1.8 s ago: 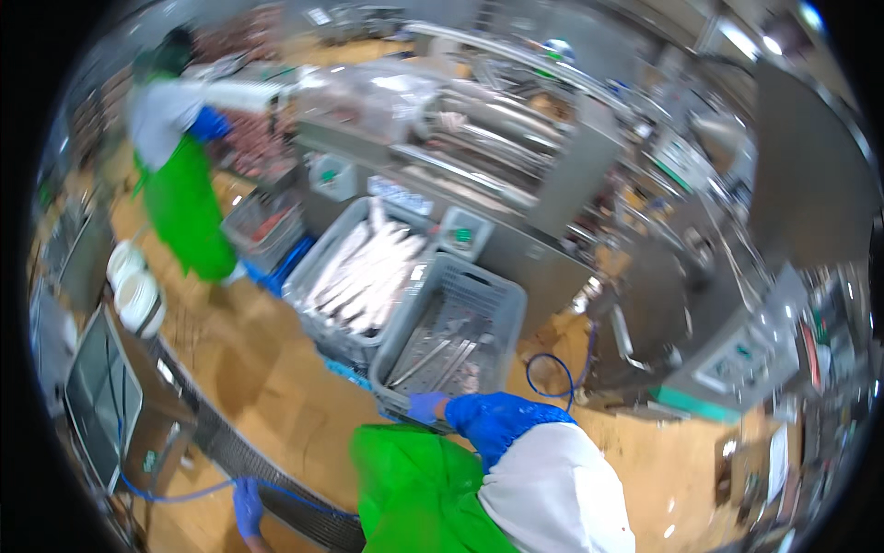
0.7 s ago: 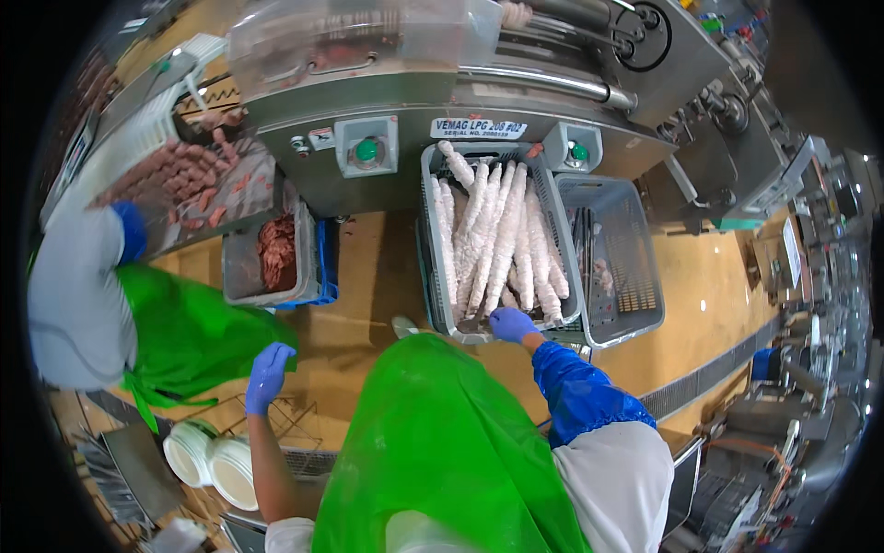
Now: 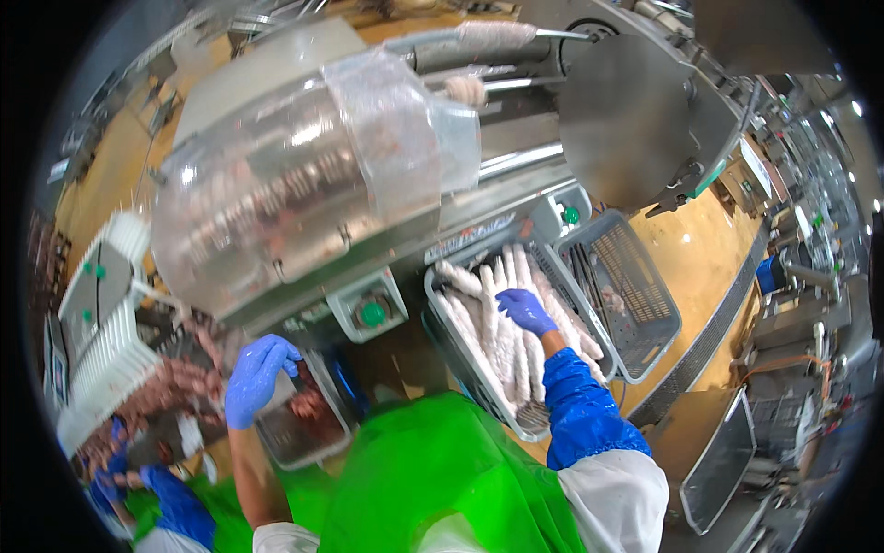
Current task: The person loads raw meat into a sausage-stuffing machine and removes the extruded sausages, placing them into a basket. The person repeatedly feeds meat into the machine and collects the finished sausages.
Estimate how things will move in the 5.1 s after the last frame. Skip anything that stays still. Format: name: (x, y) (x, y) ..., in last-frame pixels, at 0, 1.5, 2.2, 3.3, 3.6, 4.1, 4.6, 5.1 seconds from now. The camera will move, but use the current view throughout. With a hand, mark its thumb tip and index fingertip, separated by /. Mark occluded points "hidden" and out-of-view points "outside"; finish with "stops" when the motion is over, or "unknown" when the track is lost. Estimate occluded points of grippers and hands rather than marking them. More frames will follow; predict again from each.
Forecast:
metal rod with bunched white sausage casing: hidden hidden hidden (563, 306) (582, 290) (527, 265) (541, 270) (545, 272)
left hand: (282, 348)/(292, 359) (346, 283)/(353, 295) (360, 341)/(363, 353) (492, 245)/(500, 234) (492, 254)/(497, 241) (467, 254)/(466, 236) (468, 263)/(463, 248) (455, 265)/(450, 250)
right hand: (502, 300)/(495, 298) (543, 284)/(545, 281) (482, 361)/(497, 350) (584, 342)/(586, 319) (596, 304)/(593, 271) (591, 288)/(590, 263) (602, 286)/(602, 262) (610, 288)/(611, 270)

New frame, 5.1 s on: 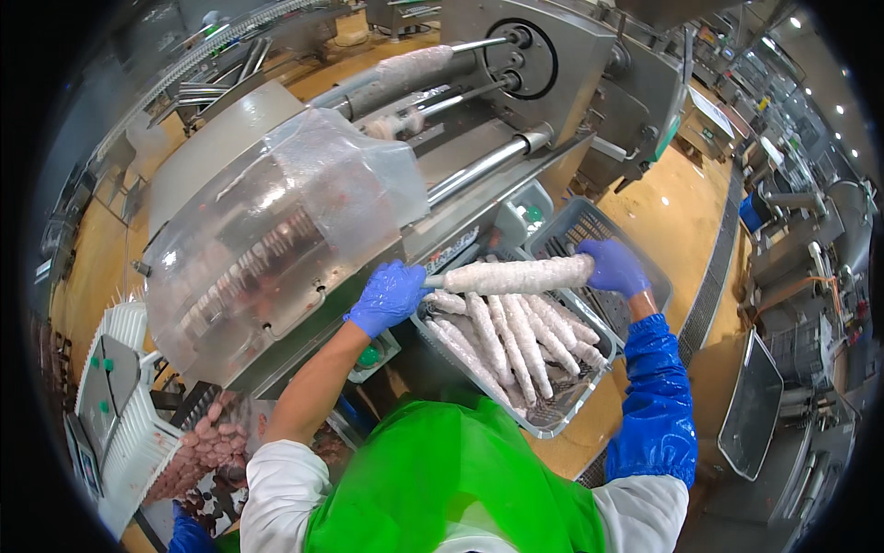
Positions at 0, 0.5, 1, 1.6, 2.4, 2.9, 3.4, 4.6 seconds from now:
metal rod with bunched white sausage casing: (511, 276) (504, 266) (499, 247) (513, 277) (507, 297) (477, 304) stops
left hand: (425, 293)/(417, 280) (437, 312)/(438, 307) (436, 303)/(435, 300) (461, 323)/(454, 318) (462, 338)/(449, 322) (369, 360)/(359, 359) stops
right hand: (582, 273)/(578, 255) (555, 252)/(556, 227) (540, 276)/(538, 286) (572, 365)/(574, 362) (528, 330)/(527, 330) (426, 172)/(419, 166) (483, 166)/(482, 154) (513, 227)/(535, 216)

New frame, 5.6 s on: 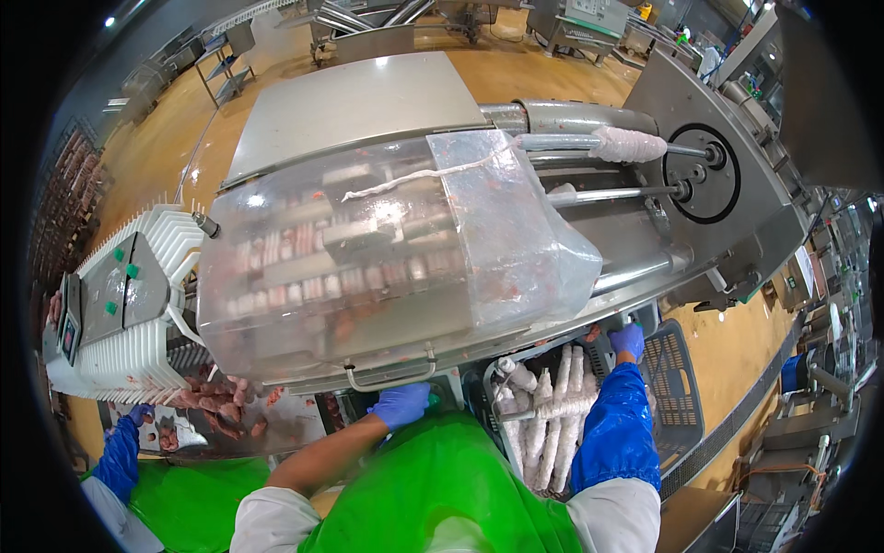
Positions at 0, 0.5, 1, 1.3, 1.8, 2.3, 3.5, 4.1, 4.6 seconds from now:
metal rod with bunched white sausage casing: (564, 408) (564, 408) (564, 408) (564, 408) (564, 408) (571, 397) (381, 149) (279, 157) (308, 216)
left hand: (432, 401)/(422, 398) (438, 394)/(437, 386) (432, 385)/(431, 378) (427, 392)/(426, 388) (417, 399)/(411, 397) (442, 422)/(436, 414) (293, 271)/(278, 251) (221, 256)/(213, 240) (248, 258)/(242, 251)
right hand: (611, 333)/(628, 330) (606, 314)/(618, 308) (601, 301)/(613, 294) (608, 319)/(622, 315) (603, 326)/(623, 323) (594, 377)/(594, 371) (501, 141)/(495, 133) (492, 218)/(490, 222) (271, 436)/(248, 412)

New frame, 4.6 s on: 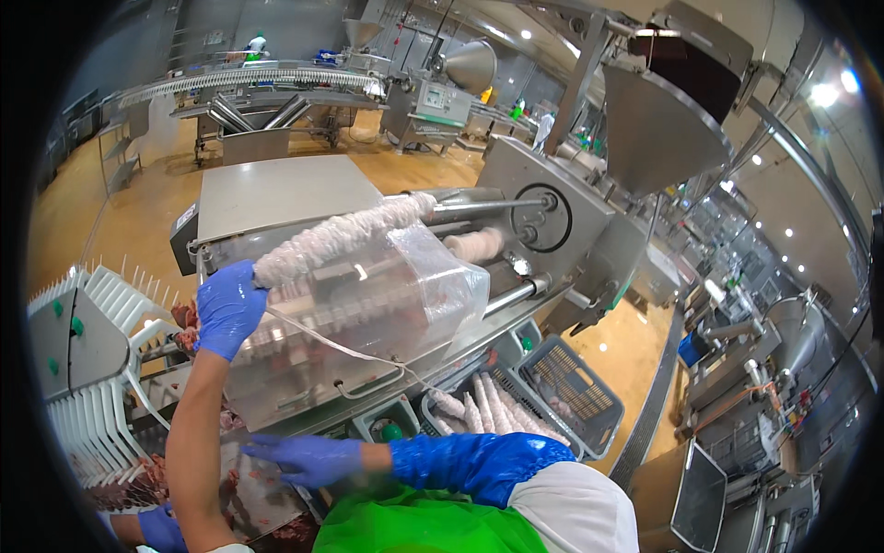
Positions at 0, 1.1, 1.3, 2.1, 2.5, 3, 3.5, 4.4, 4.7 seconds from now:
metal rod with bunched white sausage casing: (340, 234) (298, 245) (299, 245) (294, 268) (289, 268) (271, 265) (268, 262) (265, 272) (271, 272)
left hand: (260, 281)/(249, 278) (218, 274)/(203, 269) (225, 274)/(208, 273) (233, 287)/(220, 286) (231, 293)/(216, 286) (217, 292)/(203, 286) (220, 287)/(208, 283) (224, 288)/(214, 282) (231, 281)/(219, 274)
right hand: (286, 473)/(255, 452) (374, 233)/(356, 214) (377, 229)/(360, 212) (422, 223)/(417, 206) (471, 212)/(470, 207) (339, 253)/(329, 235) (336, 249)/(329, 234) (377, 234)/(376, 215) (451, 215)/(455, 202)

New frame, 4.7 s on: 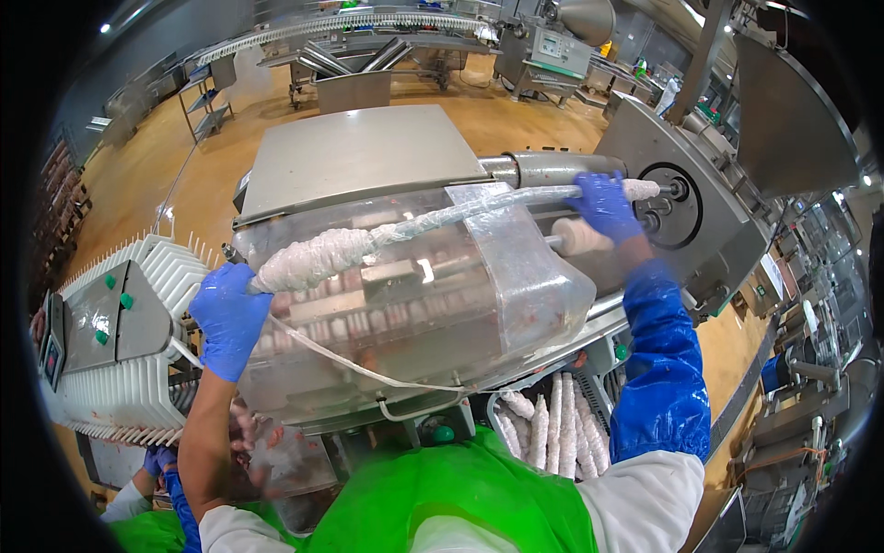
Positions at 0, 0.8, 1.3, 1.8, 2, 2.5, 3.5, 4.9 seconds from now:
metal rod with bunched white sausage casing: (329, 254) (325, 252) (322, 248) (338, 240) (341, 242) (342, 241) (363, 236) (346, 236)
left hand: (266, 281)/(250, 276) (271, 284)/(256, 272) (248, 281)/(236, 279) (242, 282)/(230, 283) (244, 285)/(231, 283) (243, 281)/(231, 282) (248, 285)/(233, 283) (256, 278)/(239, 271)
right hand: (562, 199)/(568, 182) (592, 192)/(591, 184) (373, 257)/(356, 231) (577, 198)/(579, 174) (521, 211)/(519, 174) (560, 194)/(560, 177) (562, 196)/(565, 185) (437, 216)/(449, 193)

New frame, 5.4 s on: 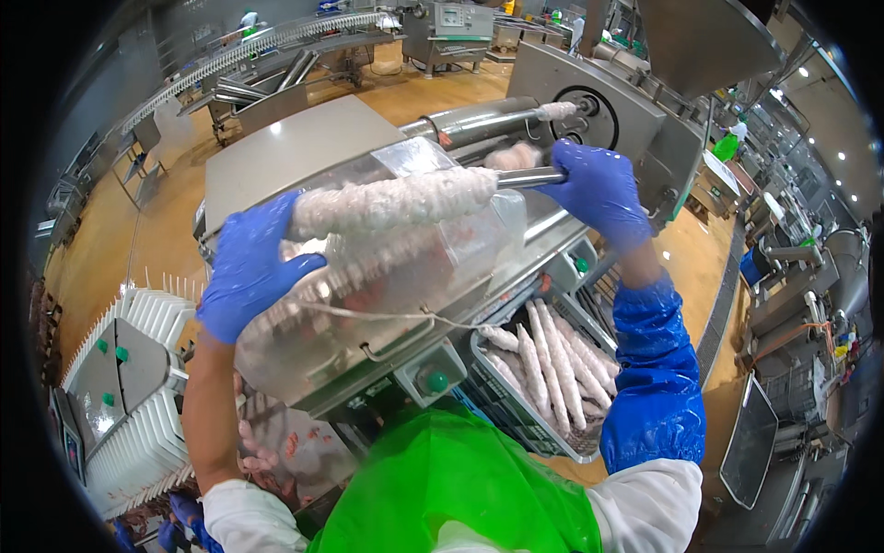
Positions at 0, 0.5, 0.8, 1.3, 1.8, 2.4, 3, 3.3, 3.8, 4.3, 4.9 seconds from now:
metal rod with bunched white sausage casing: (403, 200) (655, 335) (671, 415) (708, 458) (698, 441) (662, 440) (647, 428) (649, 429) (639, 423) (609, 393) (581, 366)
left hand: (311, 246)/(299, 210) (581, 315)/(577, 275) (671, 414)/(667, 387) (693, 434)/(697, 403) (710, 442)/(714, 416) (674, 432)/(666, 412) (645, 410)/(639, 393) (635, 389)/(628, 372) (636, 403)/(631, 381) (608, 373)/(580, 351) (536, 157)/(529, 144)
right hand: (540, 184)/(565, 171) (700, 356)/(710, 350) (717, 449)/(725, 447) (724, 501)/(732, 497) (707, 488)/(719, 476) (675, 485)/(686, 472) (667, 472)/(675, 460) (667, 468)/(678, 454) (659, 457)/(670, 445) (632, 436)/(644, 423) (539, 378)/(548, 378)

